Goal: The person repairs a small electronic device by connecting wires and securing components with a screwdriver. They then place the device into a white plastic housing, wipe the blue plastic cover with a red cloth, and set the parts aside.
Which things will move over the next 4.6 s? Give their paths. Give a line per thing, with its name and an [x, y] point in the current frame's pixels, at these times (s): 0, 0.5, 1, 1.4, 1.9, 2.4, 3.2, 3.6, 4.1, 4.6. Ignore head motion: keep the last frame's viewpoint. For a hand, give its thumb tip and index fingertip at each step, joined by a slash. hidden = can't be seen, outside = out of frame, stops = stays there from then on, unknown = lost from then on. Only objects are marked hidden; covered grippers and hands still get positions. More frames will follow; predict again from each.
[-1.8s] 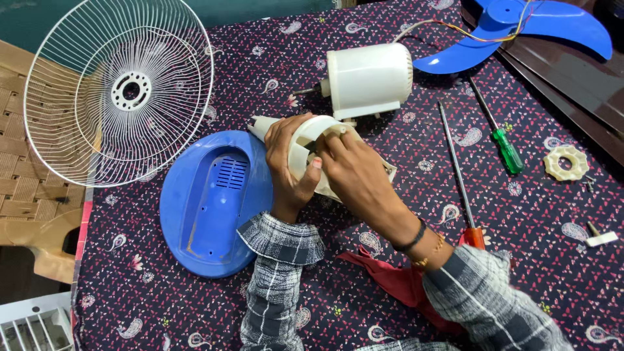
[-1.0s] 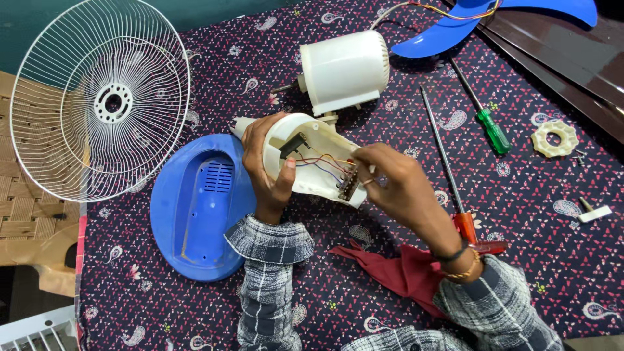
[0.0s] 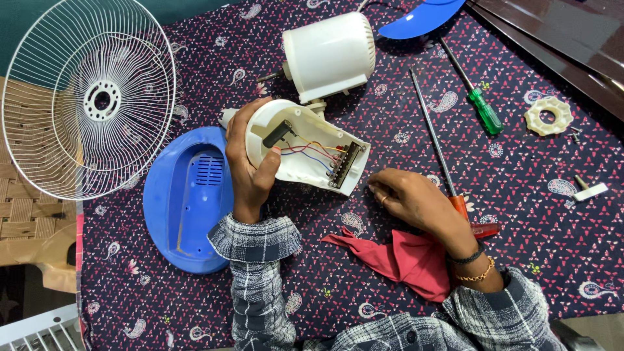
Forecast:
white plastic fan stand housing: [300, 144] [301, 149] [298, 144] [313, 126] [301, 131] [295, 132] [291, 134] [299, 136] [305, 136] [340, 123]
small black capacitor with wires: [276, 135] [276, 135] [312, 147] [340, 156] [355, 166] [352, 159] [341, 164] [335, 167] [335, 158] hidden
left hand: [280, 151]/[266, 103] [273, 160]/[264, 110] [382, 181]/[346, 123] [338, 163]/[330, 101] [319, 155]/[307, 97] [330, 157]/[311, 98] [315, 151]/[295, 100] [294, 144]/[279, 98] [280, 144]/[270, 96] [354, 151]/[360, 100]
right hand: [374, 192]/[371, 182] [370, 194]/[366, 185] [396, 157]/[362, 153] [353, 163]/[344, 145] [372, 168]/[373, 158] [346, 154]/[351, 153] [355, 177]/[336, 156] [372, 172]/[340, 148] [361, 196]/[328, 166] [493, 203]/[475, 183]

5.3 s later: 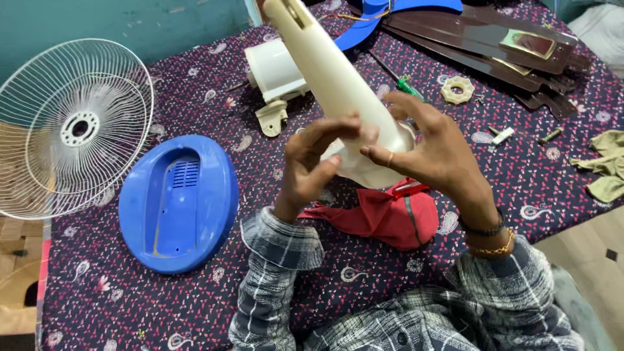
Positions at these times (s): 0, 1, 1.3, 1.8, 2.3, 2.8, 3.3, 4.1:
white plastic fan stand housing: [351, 112] [362, 138] [354, 126] [302, 130] [305, 190] stops
blue oval plastic base cover: [178, 204] [196, 228] [195, 242] [172, 275] [216, 312] [216, 289] [272, 231] [408, 249]
red cloth: [388, 216] [388, 216] [388, 216] [388, 216] [388, 216] [362, 259] [446, 206] [349, 235]
left hand: [336, 157]/[352, 119] [181, 231]/[131, 232] [174, 248]/[142, 255] [151, 283]/[131, 291] [190, 325]/[169, 312] [199, 301]/[170, 294] [213, 266]/[220, 255] [331, 246]/[331, 241]
right hand: [369, 152]/[386, 96] [392, 166]/[393, 136] [389, 153]/[385, 128] [342, 145]/[314, 126] [342, 142]/[327, 118] [370, 288]/[347, 253] [437, 171]/[456, 145] [356, 272]/[368, 236]

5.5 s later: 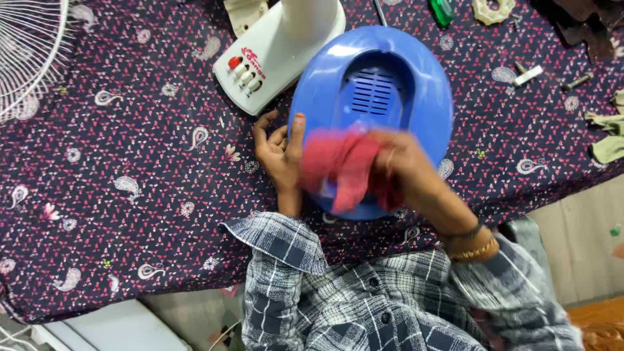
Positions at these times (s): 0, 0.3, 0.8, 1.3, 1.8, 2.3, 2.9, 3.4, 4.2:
blue oval plastic base cover: [371, 122] [353, 130] [314, 187] [295, 119] [283, 101] [285, 98] [289, 100] [289, 98] [290, 106]
red cloth: [346, 166] [542, 87] [490, 123] [524, 125] [324, 157] [335, 163] [334, 166] [317, 149] [385, 175]
left hand: [298, 121]/[276, 112] [299, 147]/[268, 124] [362, 253]/[357, 207] [254, 199]/[227, 162] [234, 177]/[232, 134] [238, 174]/[229, 132] [244, 177]/[242, 132] [244, 176]/[241, 136] [244, 184]/[233, 140]
right hand: [374, 159]/[361, 158] [537, 77]/[527, 82] [495, 107]/[519, 78] [545, 111]/[544, 93] [305, 194]/[277, 159] [344, 198]/[324, 175] [327, 179]/[316, 131] [308, 180]/[292, 167] [290, 165]/[275, 142]

